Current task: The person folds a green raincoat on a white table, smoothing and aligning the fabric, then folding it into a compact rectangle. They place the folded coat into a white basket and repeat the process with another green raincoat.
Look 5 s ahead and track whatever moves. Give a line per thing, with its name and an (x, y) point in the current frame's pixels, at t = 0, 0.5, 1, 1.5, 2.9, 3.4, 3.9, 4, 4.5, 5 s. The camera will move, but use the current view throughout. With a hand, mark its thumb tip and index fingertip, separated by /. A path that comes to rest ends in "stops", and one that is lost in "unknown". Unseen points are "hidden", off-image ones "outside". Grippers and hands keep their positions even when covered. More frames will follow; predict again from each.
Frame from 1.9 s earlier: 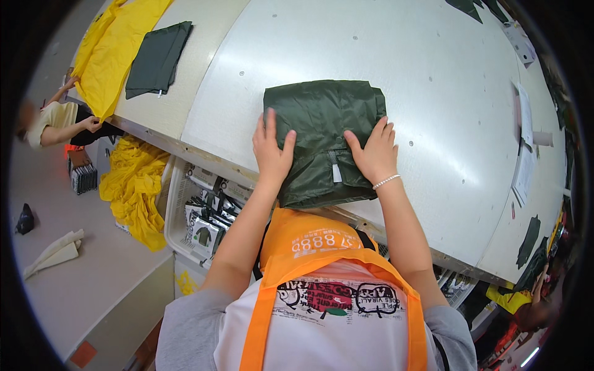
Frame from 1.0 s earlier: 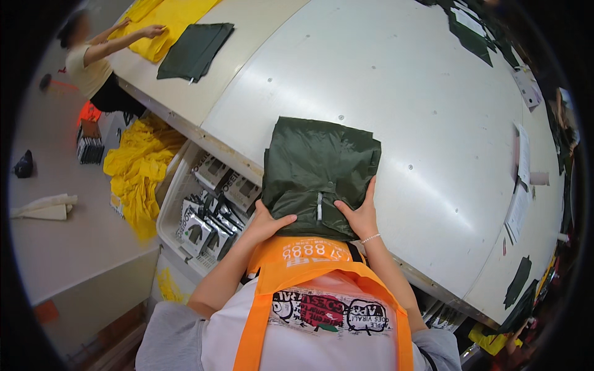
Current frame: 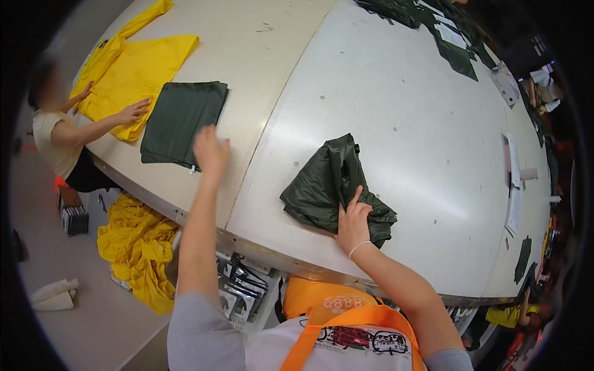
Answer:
dark green raincoat: (336, 190) (385, 201) (440, 280) (432, 286) (404, 282) (400, 286) (406, 268) (396, 265) (381, 248) (388, 260)
green pouch with printed front: (182, 122) (289, 151) (384, 217) (384, 216) (420, 238) (445, 249) (445, 238) (435, 228) (415, 214) (417, 224)
left hand: (224, 138)/(215, 127) (317, 197)/(311, 177) (380, 239)/(379, 234) (382, 231)/(379, 227) (415, 275)/(405, 265) (420, 290)/(434, 285) (378, 267)/(402, 247) (378, 264)/(391, 243) unknown
right hand: (343, 216)/(342, 201) (382, 238)/(393, 205) (428, 297)/(441, 289) (417, 309)/(437, 289) (400, 270)/(405, 262) (411, 255)/(416, 241) (429, 237)/(435, 227) (423, 231)/(429, 221) (401, 244)/(399, 240) (403, 216)/(410, 201)

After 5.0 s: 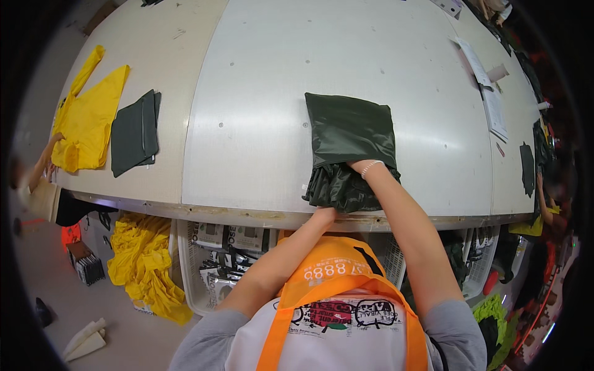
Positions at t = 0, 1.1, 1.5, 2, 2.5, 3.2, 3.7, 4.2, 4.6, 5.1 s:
dark green raincoat: (343, 185) (363, 167) (389, 167) (422, 142) (428, 145) (428, 154) (385, 190) (419, 164) (425, 176) hidden
green pouch with printed front: (351, 132) (360, 127) (383, 136) (385, 132) (395, 124) (394, 120) (387, 150) (396, 144) (419, 153) (411, 153)
right hand: (340, 133)/(343, 116) (373, 194)/(369, 196) (386, 185)/(381, 189) (402, 167)/(400, 173) (405, 172)/(406, 178) (406, 171)/(404, 171) (428, 192)/(433, 189) (392, 208)/(392, 204) (412, 198)/(412, 197) (412, 211)/(412, 208)

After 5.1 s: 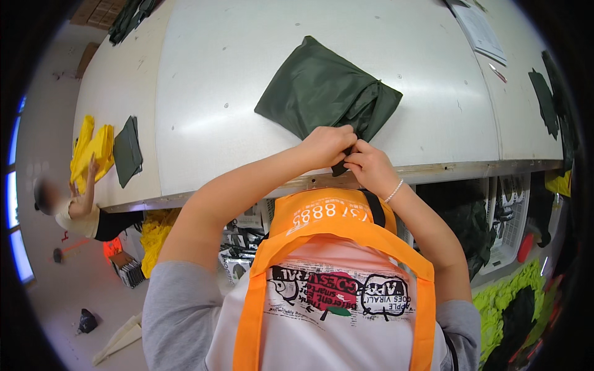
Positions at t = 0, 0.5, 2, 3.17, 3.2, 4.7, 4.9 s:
green pouch with printed front: (327, 96) (331, 110) (325, 138) (340, 154) (339, 154) (361, 132) (349, 123)
left hand: (343, 153)/(345, 146) (350, 173)/(356, 171) (363, 129)/(361, 108) (342, 81)/(339, 85) (343, 80)/(339, 86) (319, 158)/(301, 137) (294, 170)/(270, 154)
right hand: (348, 165)/(347, 161) (362, 179)/(361, 175) (364, 115)/(364, 110) (352, 81)/(351, 79) (352, 80)/(351, 79) (395, 141)/(393, 142) (377, 131)/(387, 133)

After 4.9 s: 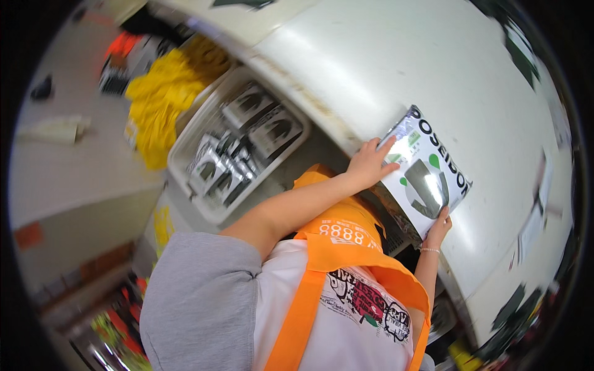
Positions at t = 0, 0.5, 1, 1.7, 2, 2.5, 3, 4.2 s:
green pouch with printed front: (422, 174) (276, 148) (273, 131) stops
dark green raincoat: hidden hidden hidden (376, 331) (382, 324) (402, 337) outside outside
left hand: (394, 168)/(391, 138) (225, 176)/(213, 167) (243, 198)/(240, 197) (440, 253)/(457, 246) (440, 263)/(456, 259) (381, 302)/(385, 286) (385, 325)/(367, 324) (363, 361)/(370, 361)
right hand: (447, 207)/(443, 212) (274, 139)/(297, 122) (303, 228)/(312, 221) (358, 301)/(355, 300) (393, 323)/(400, 324) (388, 336)/(385, 337) outside (400, 366)/(407, 352)

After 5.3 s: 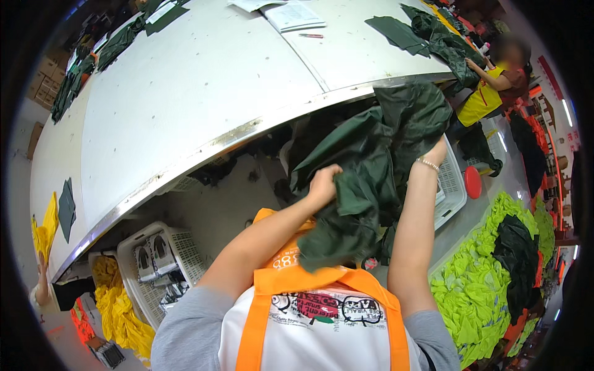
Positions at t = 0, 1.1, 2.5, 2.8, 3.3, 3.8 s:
dark green raincoat: (371, 167) (283, 236) (85, 147) (118, 98) (167, 97) (149, 92)
left hand: (340, 181)/(339, 172) (161, 170)/(137, 143) unknown
right hand: (441, 125)/(428, 116) (387, 146)/(383, 112) unknown

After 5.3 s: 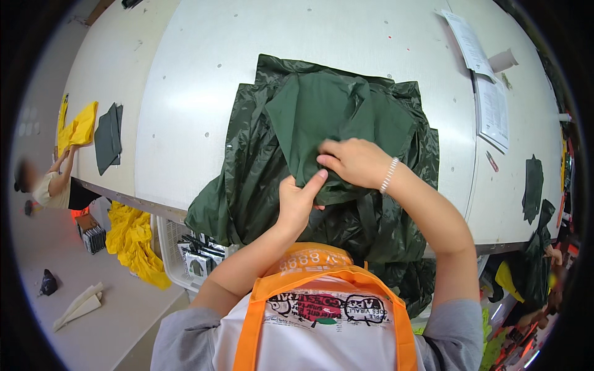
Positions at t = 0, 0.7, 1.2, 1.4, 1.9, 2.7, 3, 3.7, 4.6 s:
left hand: (321, 170)/(322, 176) (291, 129)/(256, 109) (298, 95)/(257, 65) (334, 130)/(339, 109) (310, 139)/(327, 120) (291, 111)/(274, 85) (287, 100)/(279, 95) (264, 60)/(272, 65) (329, 178)/(334, 149)
right hand: (325, 162)/(326, 151) (348, 181)/(343, 158) (408, 106)/(405, 113) (400, 97)/(395, 106) (398, 87)/(406, 85) (339, 154)/(340, 149) (341, 151)/(340, 149) (404, 132)/(405, 132) (336, 167)/(340, 142)

